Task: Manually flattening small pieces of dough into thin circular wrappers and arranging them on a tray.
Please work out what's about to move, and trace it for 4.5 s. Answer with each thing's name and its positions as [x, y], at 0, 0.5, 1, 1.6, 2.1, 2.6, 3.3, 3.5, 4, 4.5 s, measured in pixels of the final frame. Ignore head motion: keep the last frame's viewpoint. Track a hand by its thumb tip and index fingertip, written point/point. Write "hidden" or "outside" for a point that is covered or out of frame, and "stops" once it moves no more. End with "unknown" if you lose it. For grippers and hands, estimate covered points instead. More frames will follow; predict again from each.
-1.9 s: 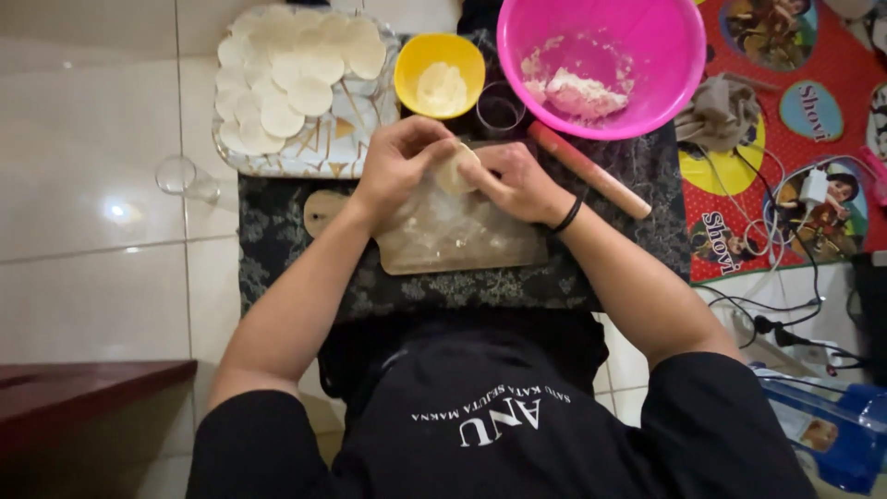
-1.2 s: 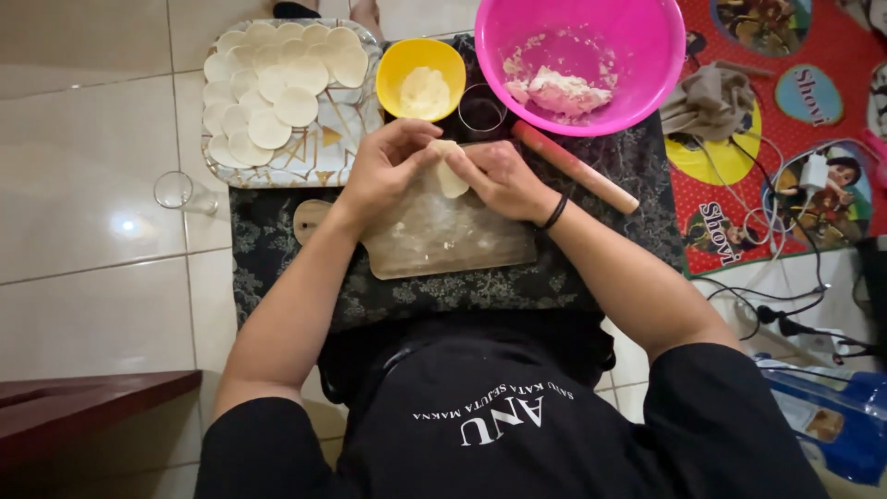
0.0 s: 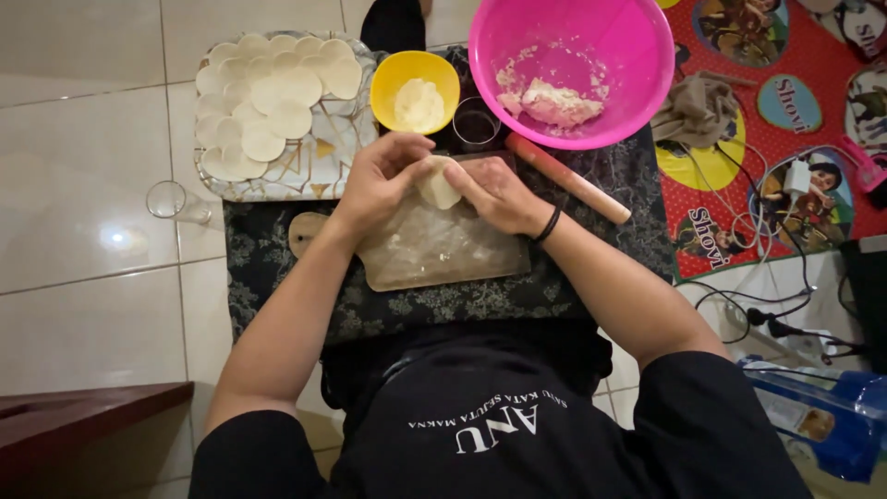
right hand: [445, 169]/[470, 207] [442, 168]/[467, 205] [441, 180]/[468, 211] [439, 177]/[463, 204] [435, 180]/[462, 204] [440, 173]/[465, 204] [439, 172]/[464, 204] [440, 170]/[469, 204] [437, 179]/[466, 209] [436, 187]/[465, 210]

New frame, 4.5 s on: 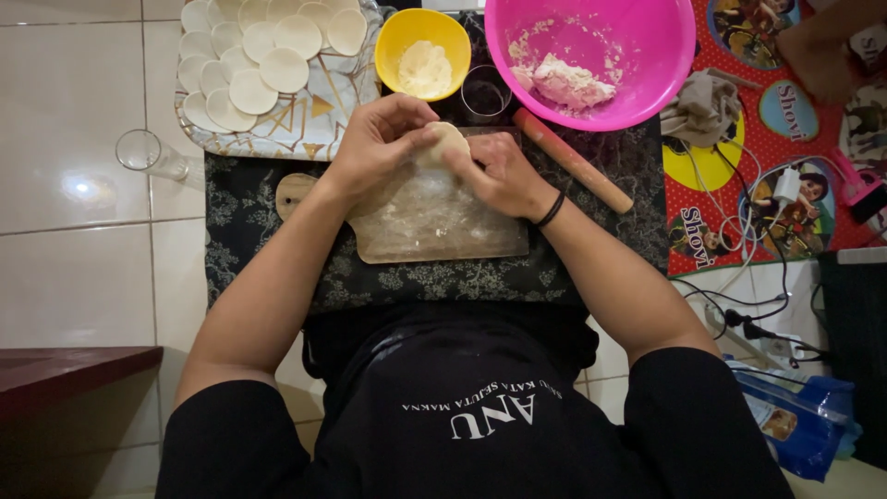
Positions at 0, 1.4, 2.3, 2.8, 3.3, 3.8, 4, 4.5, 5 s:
right hand: [444, 157]/[472, 184] [450, 155]/[450, 167] [453, 140]/[476, 178] [450, 141]/[472, 178] stops

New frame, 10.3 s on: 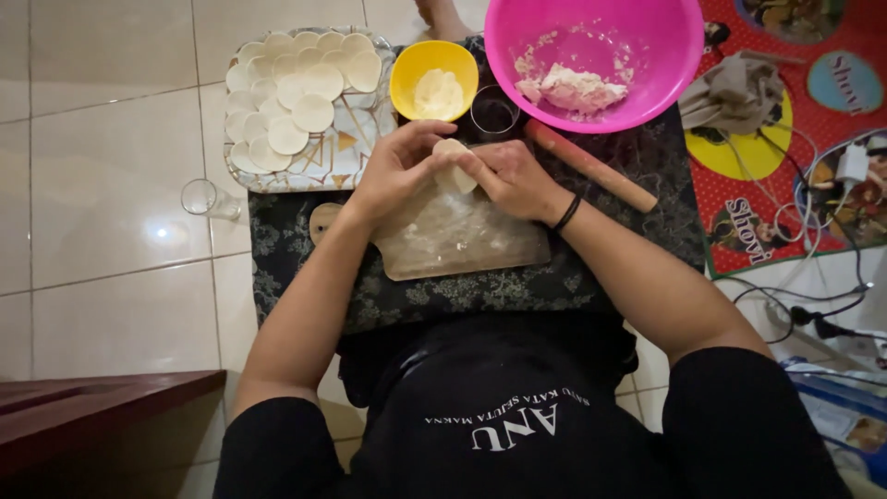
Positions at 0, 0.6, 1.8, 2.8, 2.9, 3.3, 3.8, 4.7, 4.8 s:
left hand: [457, 160]/[456, 128] [456, 163]/[452, 123] [450, 156]/[452, 147] [450, 168]/[446, 121] [451, 167]/[445, 122] [450, 158]/[448, 142] [457, 165]/[453, 143] [459, 173]/[454, 146] [457, 172]/[453, 151]

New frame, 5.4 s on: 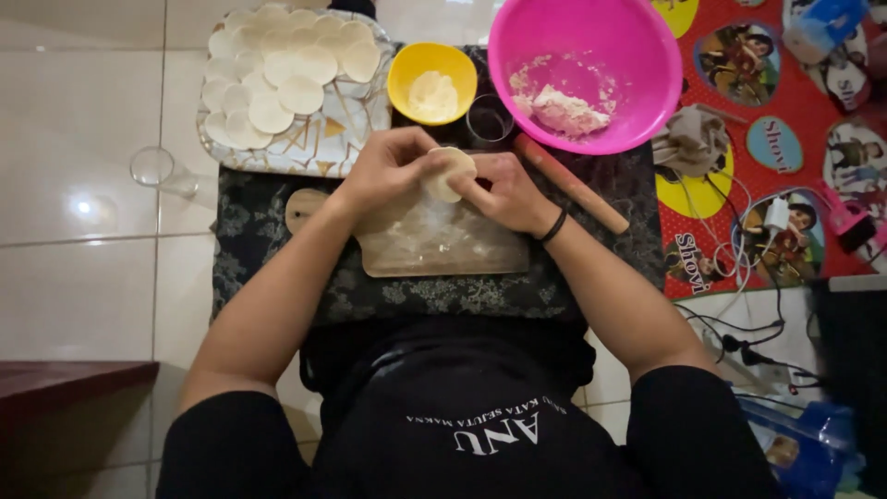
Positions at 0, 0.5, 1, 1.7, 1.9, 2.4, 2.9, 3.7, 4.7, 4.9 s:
round dough wrapper: [448, 173] [447, 164] [440, 157] [447, 170] [450, 169] [448, 168] [445, 176] [448, 163] [441, 175] [437, 172]
left hand: [450, 164]/[446, 162] [449, 154]/[445, 153] [450, 168]/[440, 159] [441, 156]/[440, 164] [446, 163]/[446, 162] [444, 156]/[438, 163] [447, 158]/[446, 158] [440, 144]/[442, 155] [448, 160]/[444, 165] [446, 162]/[435, 172]
right hand: [450, 172]/[474, 198] [441, 191]/[456, 198] [444, 179]/[465, 203] [456, 170]/[476, 197] [463, 161]/[479, 192] [459, 168]/[480, 201] [445, 186]/[472, 202] [453, 178]/[473, 202] [440, 196]/[460, 206] [438, 194]/[456, 204]

